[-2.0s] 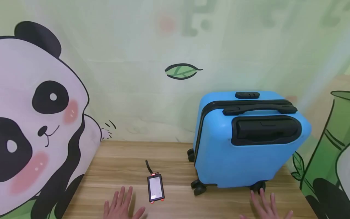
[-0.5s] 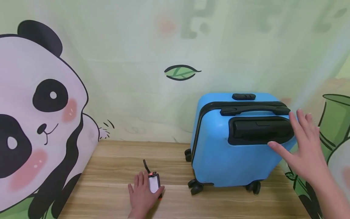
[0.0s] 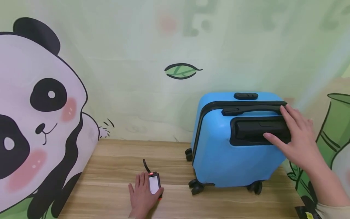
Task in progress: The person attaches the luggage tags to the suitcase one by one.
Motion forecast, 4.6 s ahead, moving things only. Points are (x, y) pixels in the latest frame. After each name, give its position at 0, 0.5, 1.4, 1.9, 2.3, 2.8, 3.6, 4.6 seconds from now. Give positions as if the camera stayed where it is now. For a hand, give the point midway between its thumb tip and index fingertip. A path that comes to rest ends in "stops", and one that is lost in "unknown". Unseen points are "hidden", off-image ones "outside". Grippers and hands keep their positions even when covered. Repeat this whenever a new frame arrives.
black and orange luggage tag with white card: (154, 185) (153, 187) (151, 187) (152, 185) (154, 185) (152, 186) (155, 173) (179, 146)
left hand: (154, 174) (154, 176) (151, 177) (153, 178) (154, 179) (153, 179) (155, 166) (179, 140)

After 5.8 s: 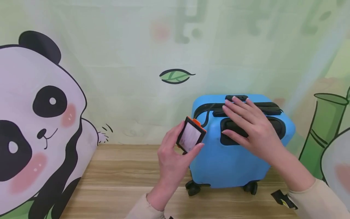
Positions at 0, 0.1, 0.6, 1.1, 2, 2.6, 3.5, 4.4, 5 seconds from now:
black and orange luggage tag with white card: (190, 136) (191, 137) (192, 137) (194, 138) (198, 140) (200, 144) (201, 147) (200, 144) (198, 141)
left hand: (191, 131) (191, 131) (192, 130) (194, 132) (198, 132) (191, 128) (194, 132) (194, 128) (192, 126)
right hand: (219, 120) (212, 121) (201, 123) (202, 123) (202, 123) (202, 125) (200, 125) (199, 121) (207, 124)

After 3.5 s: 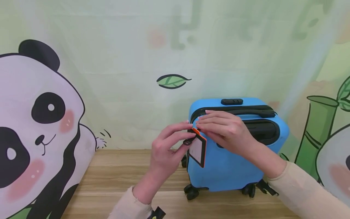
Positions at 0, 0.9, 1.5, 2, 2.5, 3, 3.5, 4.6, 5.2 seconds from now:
black and orange luggage tag with white card: (197, 149) (196, 147) (194, 144) (198, 151) (200, 150) (201, 147) (202, 145) (219, 145) (229, 147)
left hand: (191, 135) (191, 131) (188, 129) (192, 130) (196, 133) (197, 136) (196, 136) (214, 134) (226, 133)
right hand: (196, 128) (195, 124) (202, 127) (201, 130) (200, 134) (201, 136) (201, 135) (219, 126) (231, 127)

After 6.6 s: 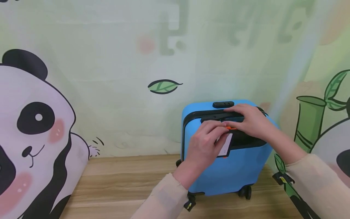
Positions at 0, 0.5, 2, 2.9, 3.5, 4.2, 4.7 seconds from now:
black and orange luggage tag with white card: (223, 144) (223, 147) (225, 146) (228, 142) (226, 137) (225, 136) (225, 134)
left hand: (223, 131) (223, 130) (224, 128) (220, 122) (218, 117) (217, 114) (216, 112)
right hand: (220, 117) (221, 117) (219, 116) (211, 111) (216, 110) (218, 108) (220, 108)

